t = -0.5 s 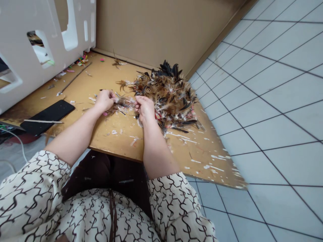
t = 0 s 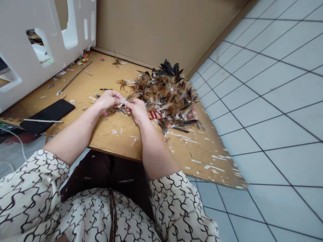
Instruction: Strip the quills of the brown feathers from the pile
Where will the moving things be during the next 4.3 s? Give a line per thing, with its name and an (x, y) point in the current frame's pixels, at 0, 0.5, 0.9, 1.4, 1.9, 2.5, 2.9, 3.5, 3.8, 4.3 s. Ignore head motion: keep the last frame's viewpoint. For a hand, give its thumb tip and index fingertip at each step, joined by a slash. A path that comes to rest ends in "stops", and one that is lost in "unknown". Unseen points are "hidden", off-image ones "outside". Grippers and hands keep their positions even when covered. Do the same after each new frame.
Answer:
left hand: (124, 102)/(122, 100) (116, 102)/(117, 99) (122, 98)/(121, 98) (123, 104)/(123, 103) (121, 103)/(122, 104) (125, 106)/(123, 105) (123, 103)/(122, 101) (115, 97)/(115, 95) (115, 97)/(116, 95) (121, 101)/(121, 99)
right hand: (121, 100)/(127, 104) (125, 101)/(128, 103) (124, 100)/(129, 104) (125, 101)/(129, 104) (128, 100)/(131, 102) (126, 101)/(130, 102) (127, 100)/(132, 102) (141, 96)/(142, 96) (128, 107)/(126, 107) (125, 102)/(126, 104)

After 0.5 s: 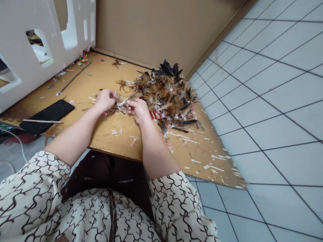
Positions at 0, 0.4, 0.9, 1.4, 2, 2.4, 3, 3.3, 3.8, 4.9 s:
left hand: (116, 102)/(117, 99) (122, 98)/(121, 99) (123, 105)/(123, 104) (120, 104)/(122, 104) (125, 106)/(123, 105) (123, 103)/(121, 102) (114, 97)/(115, 95) (115, 98)/(115, 95) (121, 101)/(120, 99) (124, 107)/(122, 104)
right hand: (125, 101)/(128, 103) (124, 101)/(128, 104) (125, 101)/(129, 104) (127, 100)/(131, 102) (126, 101)/(129, 103) (127, 100)/(131, 103) (141, 96)/(141, 96) (128, 107)/(126, 108) (125, 102)/(125, 104) (122, 100)/(127, 103)

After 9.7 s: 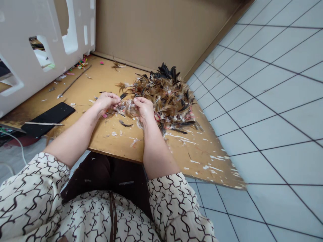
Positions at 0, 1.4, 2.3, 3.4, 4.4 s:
slim dark feather: (123, 96) (124, 96) (125, 104) (120, 94) (117, 89)
curved black feather: (126, 124) (121, 117) (129, 102) hidden hidden
left hand: (122, 102)/(119, 101) (122, 101)/(120, 100) (123, 108)/(122, 106) (118, 99)/(117, 99) (116, 95)/(114, 94)
right hand: (131, 98)/(134, 101) (126, 121)/(125, 123) (126, 108)/(127, 108) (122, 112)/(119, 110) (135, 109)/(131, 109)

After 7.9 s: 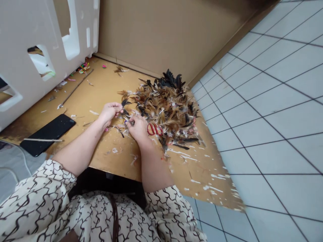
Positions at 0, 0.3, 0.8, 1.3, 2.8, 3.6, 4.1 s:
slim dark feather: (125, 102) (125, 105) (128, 111) (129, 115) (119, 92) (128, 111) (129, 113)
left hand: (124, 109)/(122, 108) (123, 109)/(122, 109) (124, 114)/(124, 114) (125, 116)/(125, 117) (114, 98)/(116, 99) (124, 112)/(124, 113) (126, 115)/(125, 114)

